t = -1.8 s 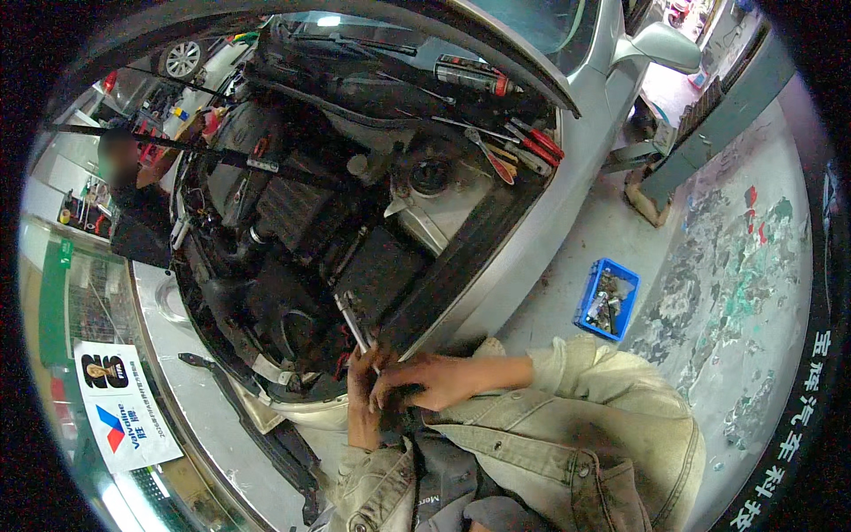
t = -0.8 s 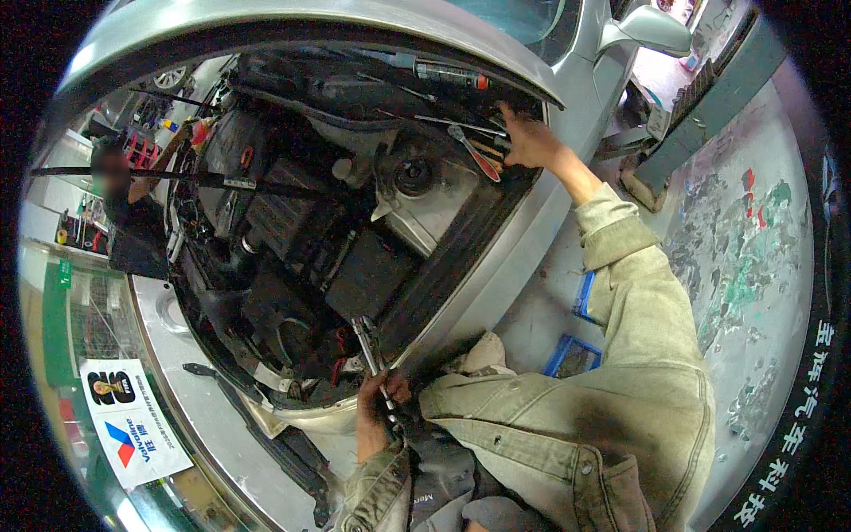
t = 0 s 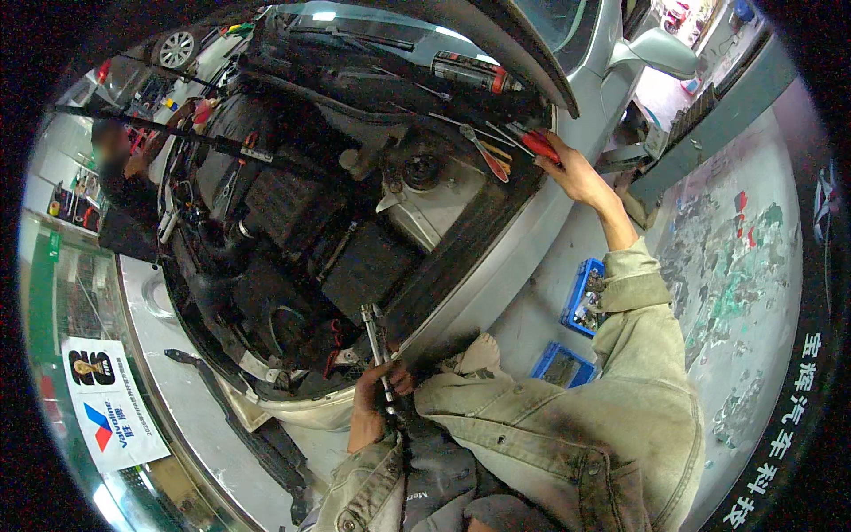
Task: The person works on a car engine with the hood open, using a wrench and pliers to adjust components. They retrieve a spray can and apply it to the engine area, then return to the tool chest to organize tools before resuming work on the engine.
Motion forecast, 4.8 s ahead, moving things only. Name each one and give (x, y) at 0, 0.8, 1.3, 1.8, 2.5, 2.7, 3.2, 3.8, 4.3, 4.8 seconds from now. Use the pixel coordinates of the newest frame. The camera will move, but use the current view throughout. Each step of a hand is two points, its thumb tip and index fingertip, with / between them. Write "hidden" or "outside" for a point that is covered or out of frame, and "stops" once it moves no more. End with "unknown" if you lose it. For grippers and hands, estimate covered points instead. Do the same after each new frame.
long ratchet wrench with black grip: (380, 359) (393, 373) (413, 397) (397, 386) (394, 389) (395, 386) (410, 404) (430, 421) (432, 427) (422, 425)
silver locking pliers: (379, 326) (349, 319) (372, 330) (380, 331) (373, 332) (376, 327) (394, 312) (401, 313) (396, 314) (385, 315)
red-handled screwdrivers: (539, 146) (417, 325) (420, 378) (421, 389) (417, 386) (417, 385) (425, 387) (433, 390) (435, 396) (429, 398)
small ratchet and yellow-handled tool: (489, 154) (489, 154) (489, 154) (491, 159) (487, 137) (499, 130) (393, 328) (403, 347) (414, 361) (412, 368)
left hand: (383, 362)/(389, 361) (354, 350)/(374, 308) (386, 353)/(397, 345) (388, 356)/(400, 350) (382, 356)/(395, 345) (383, 353)/(398, 343) (387, 359)/(405, 344) (397, 349)/(418, 338) (413, 361)/(421, 344) (409, 370)/(415, 354)
right hand: (540, 161)/(540, 134) (438, 348)/(422, 302) (477, 387)/(431, 359) (480, 154)/(490, 140) (499, 153)/(501, 137) (501, 148)/(512, 137) (418, 346)/(396, 312) (425, 376)/(410, 344) (443, 388)/(427, 354) (430, 115)/(436, 108)

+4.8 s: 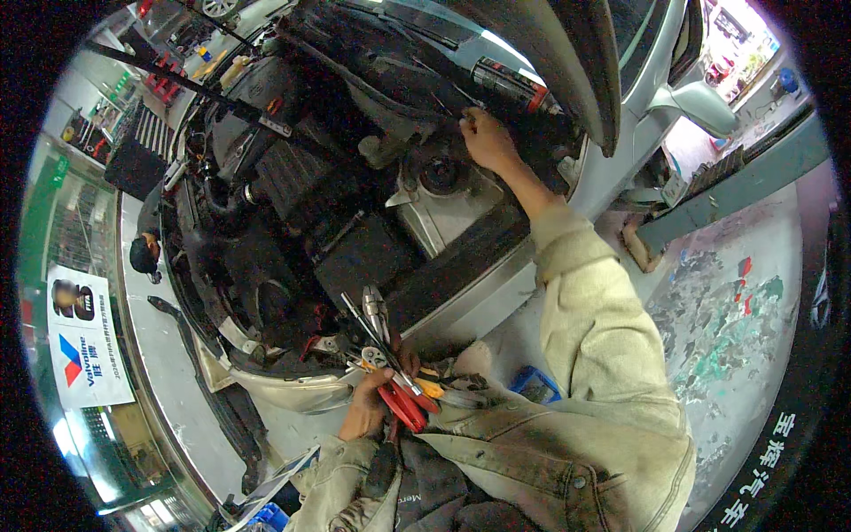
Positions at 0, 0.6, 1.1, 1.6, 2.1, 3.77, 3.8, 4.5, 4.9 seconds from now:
silver locking pliers: (375, 313) (373, 319) (362, 321) (368, 322) (366, 322) (374, 309) (378, 308) (407, 301) (400, 302)
red-handled screwdrivers: (404, 406) (403, 405) (400, 402) (401, 399) (392, 400) (388, 404) (391, 404) (427, 396) (419, 400)
small ratchet and yellow-handled tool: (392, 371) (390, 372) (383, 369) (385, 368) (379, 369) (370, 360) (373, 359) (400, 349) (400, 358)
silver combination wrench: hidden hidden hidden hidden hidden (387, 349) (387, 350) (403, 360) (414, 377)
thin metal pick and socket extension: (459, 93) (450, 96) (401, 99) (466, 90) (468, 99) hidden hidden hidden (528, 305)
left hand: (389, 373)/(397, 356) (391, 373)/(396, 355) (383, 374)/(391, 351) (388, 366)/(392, 350) (380, 367)/(388, 350) (378, 369)/(377, 351) (379, 369)/(379, 350) (408, 359)/(407, 343) (412, 361)/(407, 349)
right hand: (461, 119)/(468, 113) (447, 119)/(469, 98) (416, 104)/(406, 94) (472, 85)/(474, 80) (481, 132)/(489, 95) (436, 401)/(433, 381) (435, 404)/(430, 383) (456, 393)/(436, 354) (507, 338)/(490, 315)

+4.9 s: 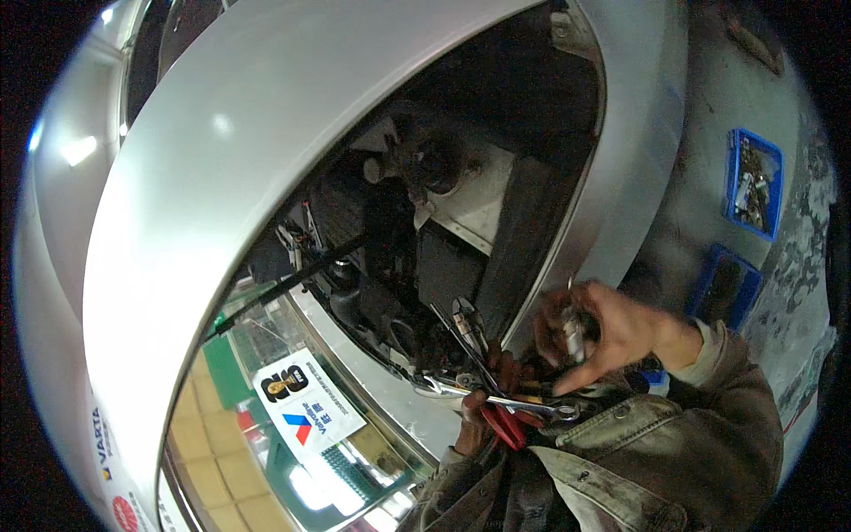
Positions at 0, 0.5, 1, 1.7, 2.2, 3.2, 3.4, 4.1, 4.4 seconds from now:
long ratchet wrench with black grip: hidden hidden (520, 441) (532, 434) (524, 436) (495, 464) (466, 478) (419, 487) (398, 474)
silver locking pliers: (468, 326) (464, 344) (465, 338) (463, 352) (454, 355) (444, 397) (425, 424) (393, 456) (375, 443)
red-handled screwdrivers: (504, 424) (504, 429) (524, 411) (527, 413) (519, 416) (491, 441) (459, 456) (414, 471) (395, 459)
small ratchet and yellow-handled tool: (479, 387) (482, 395) (503, 379) (498, 378) (488, 381) (466, 417) (441, 438) (405, 462) (386, 450)
silver combination wrench: (499, 400) (501, 404) (514, 385) (509, 387) (500, 390) (476, 420) (447, 440) (405, 458) (387, 448)
black and red spray can: hidden hidden (395, 0) outside outside (480, 363) (452, 405) (384, 440) (361, 425)
thin metal pick and socket extension: (573, 330) (443, 109) hidden hidden hidden (523, 329) (479, 388) (401, 434) (379, 415)
left hand: (487, 391)/(496, 366) (482, 400)/(496, 374) (495, 385)/(509, 366) (498, 386)/(518, 376) (486, 388)/(505, 378) (458, 423)/(474, 400) (436, 443)/(444, 427) (399, 466)/(403, 456) (381, 454)/(385, 444)
right hand: (550, 382)/(539, 340) (448, 132)/(436, 95) outside outside outside (515, 331)/(520, 328) (511, 404)/(462, 386) (402, 443)/(407, 433) (383, 422)/(384, 418)

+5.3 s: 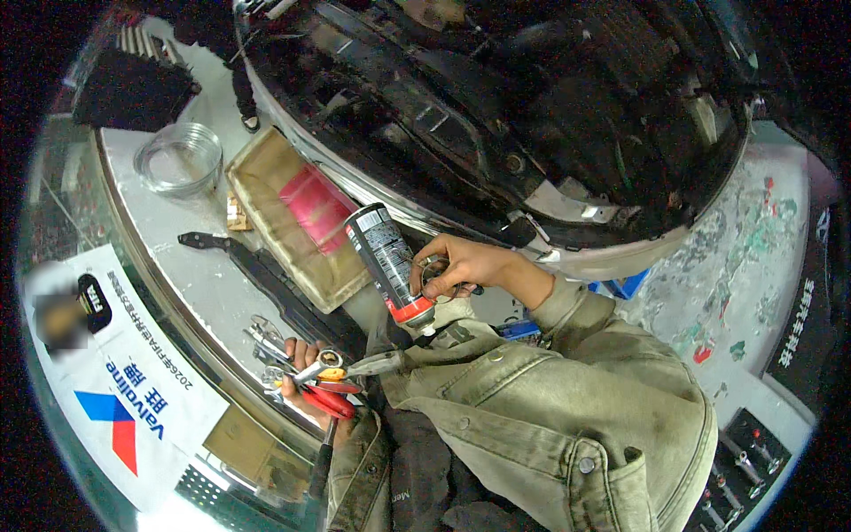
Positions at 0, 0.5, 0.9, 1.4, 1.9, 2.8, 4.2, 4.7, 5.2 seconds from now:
long ratchet wrench with black grip: (330, 434) (315, 415) (294, 395) (247, 431) (266, 443) (428, 528) outside outside outside
silver locking pliers: (271, 336) (284, 290) (299, 267) (196, 348) (213, 388) (326, 531) (332, 523) (329, 526) (322, 513)
red-handled screwdrivers: (327, 400) (326, 378) (318, 363) (246, 404) (258, 419) (395, 521) outside outside outside
small ratchet and yellow-handled tool: (316, 378) (307, 352) (312, 328) (225, 379) (238, 401) (357, 523) outside outside (352, 526)
silver combination wrench: (306, 374) (310, 343) (325, 330) (232, 380) (242, 398) (365, 521) (393, 529) outside (357, 524)
black and red spray can: (390, 262) (428, 254) (452, 295) (357, 315) (289, 318) (306, 448) (437, 484) (547, 443) (602, 376)
thin metal pick and socket extension: (432, 266) (461, 271) (477, 322) (402, 339) (329, 332) hidden (500, 466) (565, 433) (597, 378)
left hand: (287, 379)/(289, 356) (292, 345)/(298, 319) (295, 324)/(313, 295) (213, 385)/(218, 361) (228, 407)/(230, 387) outside/(346, 511) outside/(359, 519) outside/(349, 523) outside/(338, 509)
right hand: (426, 300)/(415, 292) (445, 300)/(436, 287) (459, 342)/(456, 327) (388, 350)/(388, 340) (320, 345)/(327, 331) (339, 432)/(324, 412) (492, 484)/(479, 461) (537, 453)/(534, 437) (587, 376)/(583, 366)

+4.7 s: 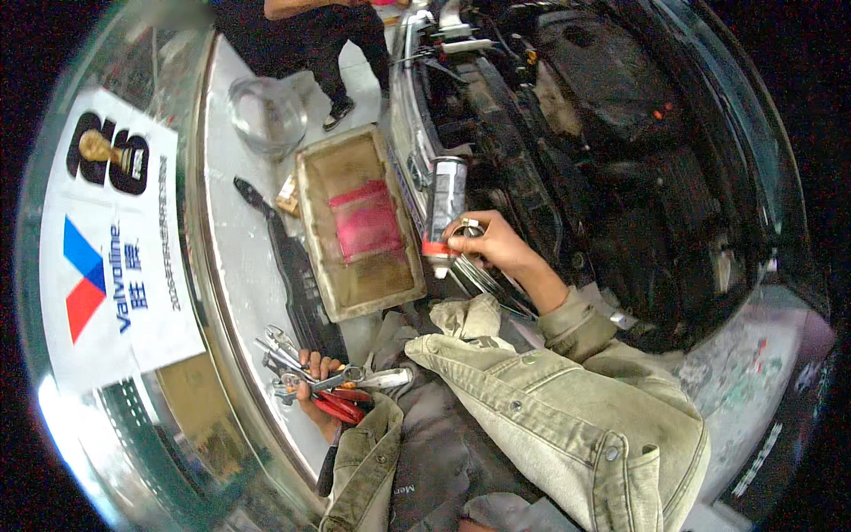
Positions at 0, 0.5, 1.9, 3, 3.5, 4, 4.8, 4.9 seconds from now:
long ratchet wrench with black grip: (336, 439) (311, 426) (386, 442) (376, 444) (378, 452) (380, 452) (382, 448) (388, 446)
silver locking pliers: (283, 344) (283, 335) (342, 354) (347, 349) (355, 359) (353, 355) (360, 345) (366, 347)
red-handled screwdrivers: (340, 406) (322, 399) (390, 411) (384, 417) (389, 422) (389, 421) (392, 419) (397, 418)
small ratchet and yellow-handled tool: (315, 386) (304, 376) (370, 387) (369, 391) (375, 397) (376, 396) (376, 392) (383, 393)
silver combination wrench: (319, 384) (309, 374) (376, 386) (371, 389) (377, 395) (376, 394) (377, 390) (382, 390)
black and red spray can: (444, 209) (507, 222) (498, 205) stops
thin metal pick and socket extension: (469, 229) (512, 236) (518, 276) (534, 262) (583, 248) (583, 260) stops
left hand: (302, 386)/(302, 362) (294, 372)/(297, 352) (357, 389)/(358, 367) (354, 389)/(360, 365) (360, 395)/(366, 372) (360, 392)/(364, 369) (364, 384)/(367, 370) (372, 385)/(371, 367)
right hand: (450, 244)/(450, 240) (497, 225)/(498, 228) (520, 254)/(511, 265) (525, 253)/(520, 265) (574, 250)/(577, 241) (574, 256)/(577, 251) stops

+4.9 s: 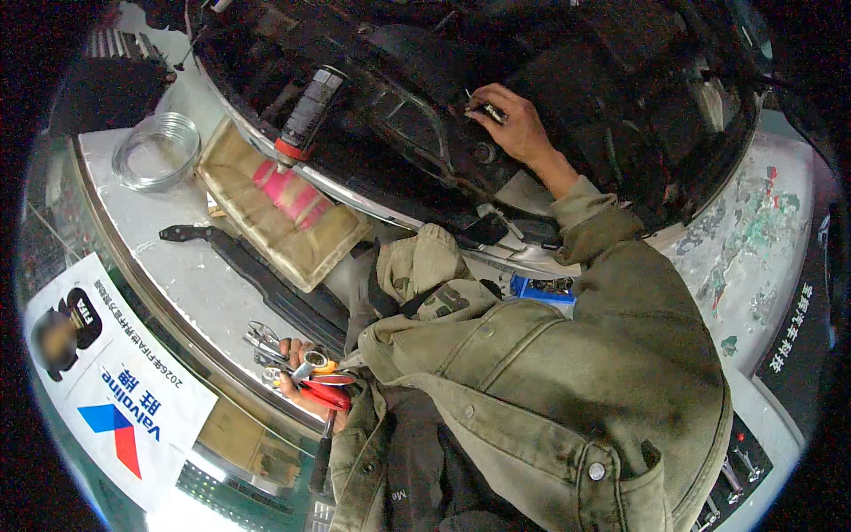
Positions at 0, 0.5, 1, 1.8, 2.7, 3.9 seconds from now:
long ratchet wrench with black grip: (328, 426) (331, 429) (334, 422) (330, 418) (333, 422) (335, 391)
silver locking pliers: (265, 340) (265, 328) (268, 321) (266, 312) (271, 311) (290, 261)
red-handled screwdrivers: (327, 394) (327, 393) (331, 390) (329, 384) (334, 384) (343, 349)
small ratchet and yellow-handled tool: (302, 375) (304, 370) (309, 366) (305, 359) (307, 359) (318, 320)
silver combination wrench: (300, 372) (301, 367) (305, 363) (303, 359) (307, 357) (322, 320)
thin metal pick and socket extension: (491, 112) (483, 121) (475, 131) (498, 116) (456, 44) (426, 37)
left hand: (282, 376)/(284, 352) (286, 368)/(286, 347) (292, 359)/(290, 344) (286, 361)/(287, 338) (287, 354)/(289, 335) (301, 307)/(307, 292)
right hand: (471, 115)/(474, 101) (468, 125)/(469, 116) (461, 130)/(461, 119) (480, 117)/(481, 104) (433, 36)/(439, 32) (412, 32)/(423, 31)

